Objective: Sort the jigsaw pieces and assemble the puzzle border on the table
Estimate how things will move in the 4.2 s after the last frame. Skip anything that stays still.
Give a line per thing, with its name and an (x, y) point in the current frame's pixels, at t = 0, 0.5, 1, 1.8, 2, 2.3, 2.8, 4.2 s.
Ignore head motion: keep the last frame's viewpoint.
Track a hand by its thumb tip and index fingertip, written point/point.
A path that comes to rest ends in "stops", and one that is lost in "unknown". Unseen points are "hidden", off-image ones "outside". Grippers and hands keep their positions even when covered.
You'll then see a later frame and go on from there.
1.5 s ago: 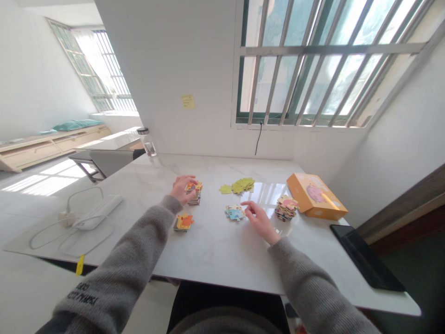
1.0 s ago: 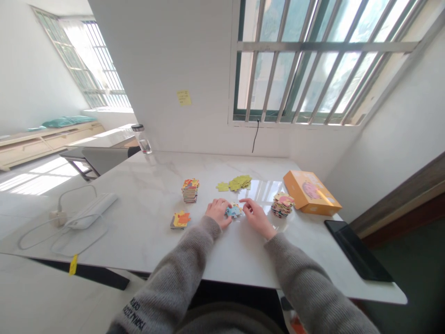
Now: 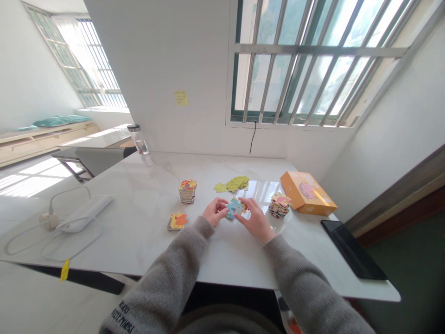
light blue jigsaw piece: (235, 206) (228, 211) (237, 207) (282, 197) stops
blue and cream edge piece: hidden hidden (231, 213) (231, 213) (230, 213) (230, 214) (239, 221) (203, 189)
left hand: (230, 210)/(226, 204) (224, 211)/(223, 205) (228, 207)/(224, 204) (223, 214)/(226, 210) (226, 217)/(226, 210) (233, 220)/(228, 210) (233, 227)/(237, 217) (198, 199)/(200, 189)
right hand: (236, 214)/(237, 199) (242, 223)/(231, 211) (243, 217)/(242, 202) (282, 202)/(283, 198) (248, 220)/(242, 212) (243, 221)/(235, 213) (246, 213)/(242, 206) (249, 213)/(249, 201)

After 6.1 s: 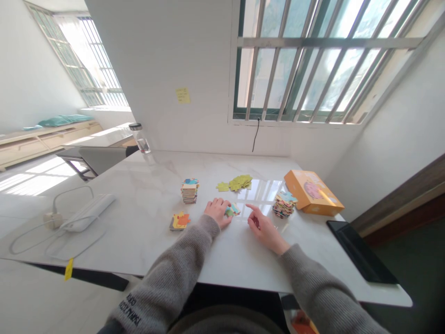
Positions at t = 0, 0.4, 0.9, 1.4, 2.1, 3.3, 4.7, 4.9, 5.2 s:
green and teal edge piece: (232, 211) (243, 224) (245, 215) (238, 210) (192, 180) (190, 182) (190, 182) hidden hidden
orange and green patterned edge piece: hidden hidden hidden hidden (231, 211) (233, 211) (217, 198) (194, 181) (190, 182)
left hand: (230, 216)/(230, 208) (235, 230)/(240, 220) (240, 226)/(242, 214) (233, 219)/(234, 210) (186, 186)/(188, 182) (230, 217)/(231, 208) (210, 205)/(210, 202) (187, 189)/(186, 186) (185, 188)/(184, 185)
right hand: (250, 220)/(245, 207) (250, 215)/(245, 206) (247, 217)/(244, 208) (255, 210)/(252, 202) (252, 214)/(248, 207) (250, 217)/(245, 209) (251, 216)/(247, 208) (250, 218)/(245, 211) (249, 219)/(244, 212)

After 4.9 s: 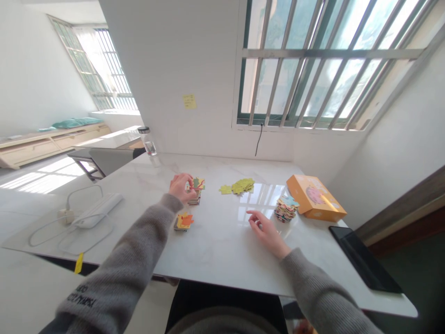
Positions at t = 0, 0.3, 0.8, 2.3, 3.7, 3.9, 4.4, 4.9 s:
bunch of green-backed jigsaw pieces: (239, 186) (239, 186) (239, 186) (241, 207) hidden hidden hidden hidden
orange and slate blue jigsaw piece: hidden hidden hidden hidden (243, 208) (243, 208) (245, 214) (290, 201)
left hand: (192, 191)/(191, 187) (189, 190)/(188, 186) (222, 195)/(224, 186) (238, 213)/(243, 205) (239, 217)/(240, 207) (240, 218)/(241, 208) (238, 222)/(239, 214) (236, 219)/(241, 204)
right hand: (251, 221)/(247, 214) (251, 222)/(246, 215) (256, 219)/(250, 210) (258, 218)/(256, 203) (249, 210)/(252, 212) (249, 212)/(251, 212) (247, 222)/(246, 210) (285, 201)/(292, 197)

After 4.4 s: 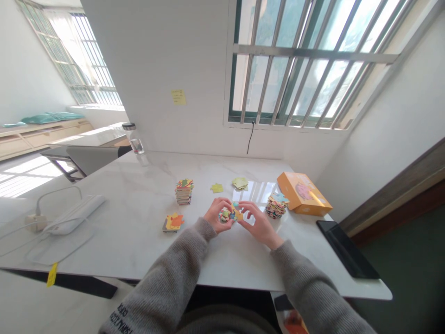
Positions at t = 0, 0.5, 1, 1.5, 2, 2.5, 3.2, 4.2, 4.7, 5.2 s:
orange and slate blue jigsaw piece: (236, 212) (280, 198) stops
green and yellow edge piece: hidden (231, 213) (231, 213) (232, 215) (234, 214) (238, 216) (236, 210) (185, 182) stops
left hand: (230, 221)/(231, 213) (228, 217)/(233, 202) (228, 219)/(230, 208) (234, 222)/(229, 213) (229, 222)/(229, 215) (228, 222)/(234, 217) (230, 220)/(230, 212) (180, 188)/(174, 188) (189, 188)/(191, 183) (229, 225)/(232, 211)
right hand: (239, 220)/(237, 208) (276, 198)/(282, 194) (275, 200)/(279, 199) (242, 221)/(233, 215) (245, 217)/(238, 210) (243, 213)/(240, 209) (248, 209)/(247, 207) (244, 216)/(241, 209) (244, 216)/(241, 209) (243, 217)/(239, 213)

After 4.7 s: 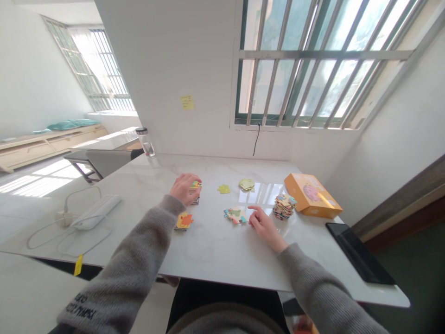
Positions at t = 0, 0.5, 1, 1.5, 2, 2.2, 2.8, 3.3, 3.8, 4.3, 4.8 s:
cream, olive and teal edge piece: (237, 215) (241, 217) (242, 223) (243, 217) (236, 213) (217, 199) (194, 184) stops
olive green corner piece: hidden hidden hidden hidden hidden (236, 214) (236, 214) (236, 214) (237, 217) (241, 217) (245, 222)
left hand: (198, 188)/(200, 184) (236, 224)/(239, 211) (235, 230)/(242, 219) (239, 228)/(243, 218) (228, 224)/(231, 217) (211, 209)/(212, 204) (188, 189)/(189, 184) (191, 188)/(192, 181) (240, 224)/(234, 214) (236, 224)/(238, 216) (241, 224)/(244, 214)

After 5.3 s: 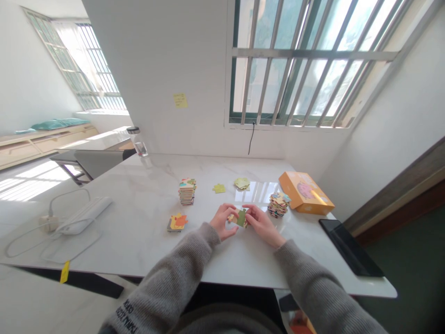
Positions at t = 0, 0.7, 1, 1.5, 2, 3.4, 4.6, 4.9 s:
olive green corner piece: (241, 218) (212, 219) (178, 218) stops
orange multicolored jigsaw piece: hidden (231, 214) (231, 214) (231, 214) (232, 214) (234, 215) (258, 195) (279, 196)
left hand: (235, 227)/(237, 218) (204, 226)/(205, 221) (170, 225)/(170, 219) (171, 227)/(170, 223) (170, 227)/(170, 223) (234, 211)/(233, 208) (230, 216)/(231, 199) (226, 216)/(226, 208)
right hand: (245, 214)/(242, 208) (248, 215)/(244, 207) (247, 216)/(243, 208) (247, 216)/(242, 210) (240, 219)/(235, 213) (238, 217)/(235, 210) (264, 204)/(264, 196) (282, 201)/(285, 196)

